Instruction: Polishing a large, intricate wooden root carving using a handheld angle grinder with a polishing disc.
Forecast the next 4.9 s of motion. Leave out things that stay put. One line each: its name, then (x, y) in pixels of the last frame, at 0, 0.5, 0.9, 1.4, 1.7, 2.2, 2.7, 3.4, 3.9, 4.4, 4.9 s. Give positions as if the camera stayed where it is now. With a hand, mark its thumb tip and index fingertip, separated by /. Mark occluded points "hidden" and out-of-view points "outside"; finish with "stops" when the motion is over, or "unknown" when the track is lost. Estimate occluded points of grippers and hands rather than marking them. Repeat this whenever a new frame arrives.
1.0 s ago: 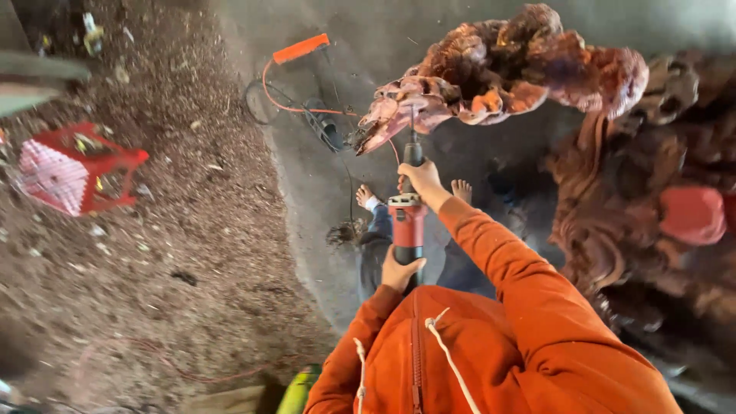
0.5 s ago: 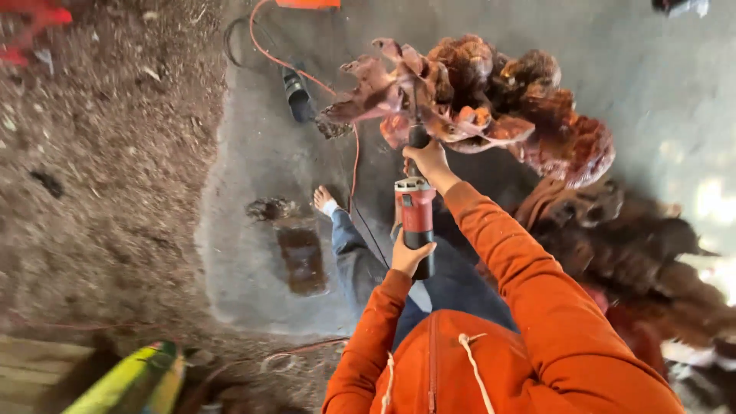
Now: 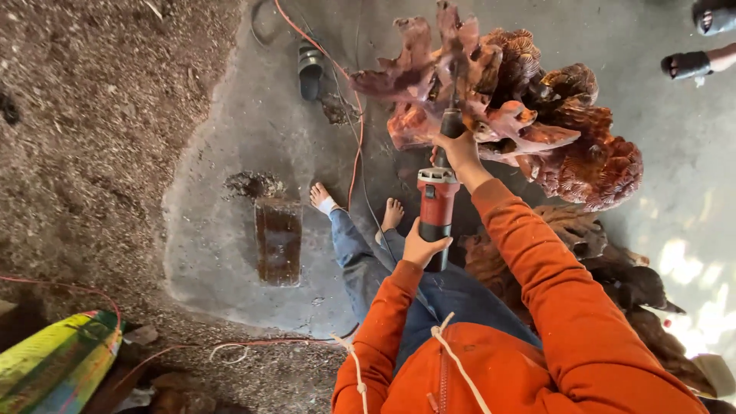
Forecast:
red and black grinder with polishing disc: (439, 184) (442, 184) (450, 192) (447, 198) (448, 194) (442, 195) (438, 189) (456, 195) (458, 196) (427, 177) (437, 178)
left hand: (454, 238)/(436, 220) (470, 234)/(451, 221) (476, 239)/(457, 230) (469, 248)/(451, 235) (466, 246)/(448, 233) (463, 246)/(446, 231) (460, 242)/(442, 226) (477, 251)/(457, 234) (483, 252)/(463, 235) (452, 227)/(430, 206) (456, 230)/(437, 210)
right hand: (435, 138)/(439, 143) (431, 143)/(433, 150) (438, 154)/(440, 156) (437, 159)/(440, 160) (439, 155)/(443, 155) (433, 154)/(438, 153) (426, 152)/(433, 152) (446, 157)/(454, 151) (449, 159)/(454, 152) (415, 141)/(421, 136) (427, 142)/(435, 142)

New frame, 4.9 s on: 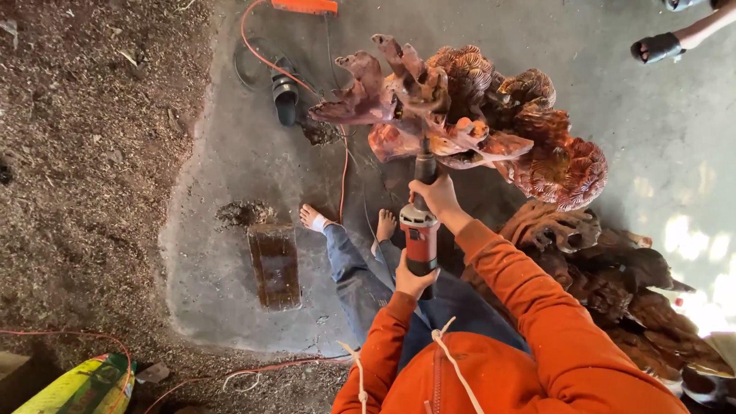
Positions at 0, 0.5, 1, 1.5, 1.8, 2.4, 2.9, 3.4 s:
red and black grinder with polishing disc: (420, 217) (425, 216) (424, 205) (398, 206) (383, 199) (385, 202) (376, 235) (344, 238)
left hand: (440, 268)/(421, 248) (446, 268)/(427, 248) (443, 254)/(424, 234) (423, 257)/(401, 234) (404, 247)/(377, 219) (407, 268)/(380, 245) (401, 298)/(373, 267) (391, 291)/(364, 273)
right hand: (409, 185)/(416, 185) (416, 183)/(421, 183) (406, 172)/(416, 178) (381, 173)/(390, 170) (370, 166)/(381, 168) (367, 164)/(380, 171) (373, 194)/(369, 189) (675, 13)/outside

